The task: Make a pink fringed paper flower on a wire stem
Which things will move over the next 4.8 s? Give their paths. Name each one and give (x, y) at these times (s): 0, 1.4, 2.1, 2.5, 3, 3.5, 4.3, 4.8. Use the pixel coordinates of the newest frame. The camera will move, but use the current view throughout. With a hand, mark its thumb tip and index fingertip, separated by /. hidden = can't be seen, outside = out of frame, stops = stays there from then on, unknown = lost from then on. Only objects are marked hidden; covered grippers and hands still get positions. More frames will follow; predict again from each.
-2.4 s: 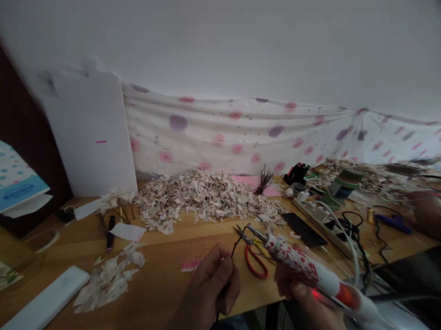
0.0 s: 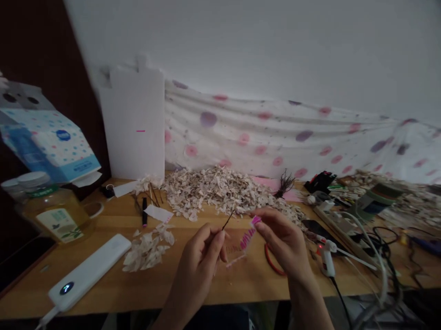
dark wire stem: (218, 237) (245, 249) (247, 250) (241, 252) (239, 254) (244, 260) (238, 266) (244, 277)
pink fringed paper strip: (247, 238) (272, 250) (272, 244) (279, 242) (285, 249) (296, 260) (292, 270) (282, 293)
left hand: (224, 229)/(227, 241) (244, 254)/(255, 253) (247, 253)/(257, 260) (246, 250)/(250, 269) (243, 252)/(245, 257) (253, 255)/(245, 268) (248, 259)/(246, 270) (248, 278)/(247, 284)
right hand: (253, 222)/(251, 217) (278, 237)/(287, 241) (280, 237)/(292, 240) (273, 251)/(266, 224) (267, 244)/(270, 242) (272, 253)/(281, 263) (270, 268)/(281, 271) (268, 287)/(281, 296)

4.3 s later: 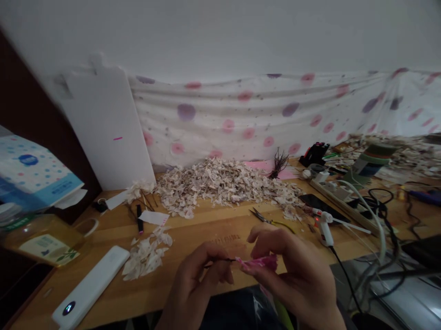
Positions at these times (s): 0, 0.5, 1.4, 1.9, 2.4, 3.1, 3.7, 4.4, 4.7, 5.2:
dark wire stem: (219, 262) (226, 272) hidden hidden hidden (227, 273) (229, 275) (225, 269) (223, 269) (220, 261)
pink fringed paper strip: (260, 263) (248, 291) (247, 305) (241, 302) (237, 300) (249, 273) (252, 247) (245, 248) (246, 248) (244, 244)
left hand: (227, 254)/(231, 263) (226, 274)/(232, 278) unknown
right hand: (241, 263)/(256, 263) (238, 284)/(251, 292) (217, 323)/(220, 291) unknown

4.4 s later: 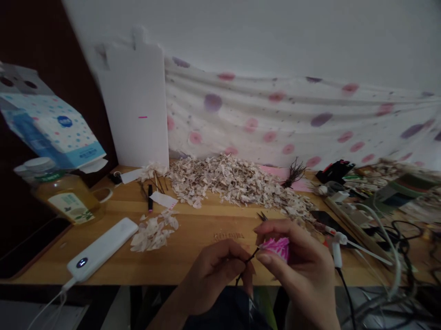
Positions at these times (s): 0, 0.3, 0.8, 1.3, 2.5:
dark wire stem: (245, 264) (243, 263) (240, 256) (239, 233) (241, 236)
pink fringed paper strip: (276, 248) (277, 250) (277, 245) (276, 228) (251, 259)
left hand: (246, 261)/(248, 269) (245, 260)/(248, 268) (242, 251)/(244, 265) (241, 232)/(237, 238) (242, 244)/(241, 250)
right hand: (251, 247)/(257, 234) (249, 245)/(256, 243) (253, 247)/(260, 232) (257, 222)/(259, 228) (261, 263)/(255, 262)

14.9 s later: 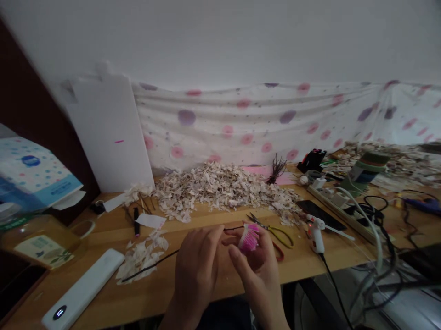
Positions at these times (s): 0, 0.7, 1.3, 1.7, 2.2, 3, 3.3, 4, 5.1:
dark wire stem: (193, 246) (211, 252) (230, 253) (232, 255) (229, 258) stops
pink fringed paper strip: (249, 238) (259, 239) (260, 253) (259, 246) (259, 241) (263, 249) (260, 264) (254, 271) (248, 269)
left hand: (215, 238)/(223, 227) (225, 243)/(231, 244) (231, 250)/(233, 259) (235, 253)/(237, 264) (229, 252)/(234, 265) (226, 250)/(234, 262) (228, 255)/(228, 264) (230, 258)/(230, 269) (232, 257)/(228, 264)
right hand: (231, 243)/(243, 226) (250, 233)/(251, 243) (247, 247)/(254, 255) (249, 240)/(256, 249) (250, 237)/(257, 248) (248, 244)/(256, 255) (249, 260)/(257, 265) (248, 269)/(251, 269) (237, 269)/(248, 268)

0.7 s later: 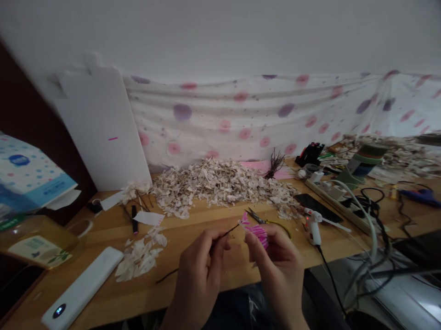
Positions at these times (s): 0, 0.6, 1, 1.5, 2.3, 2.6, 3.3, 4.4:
dark wire stem: (208, 248) (227, 248) (229, 251) (227, 254) (226, 252) (226, 253) stops
pink fringed paper strip: (256, 234) (257, 249) (257, 241) (257, 237) (260, 245) (257, 259) (251, 267) (245, 265)
left hand: (222, 239)/(229, 240) (228, 246)/(230, 254) (232, 249)/(234, 259) (226, 248)/(231, 260) (223, 246)/(232, 258) (225, 251)/(225, 259) (227, 255)/(227, 264) (229, 254)/(226, 260)
right hand: (247, 229)/(248, 238) (244, 243)/(251, 251) (246, 236)/(253, 245) (247, 233)/(254, 243) (245, 240)/(253, 251) (246, 255)/(254, 261) (244, 266)/(247, 266) (233, 265)/(245, 265)

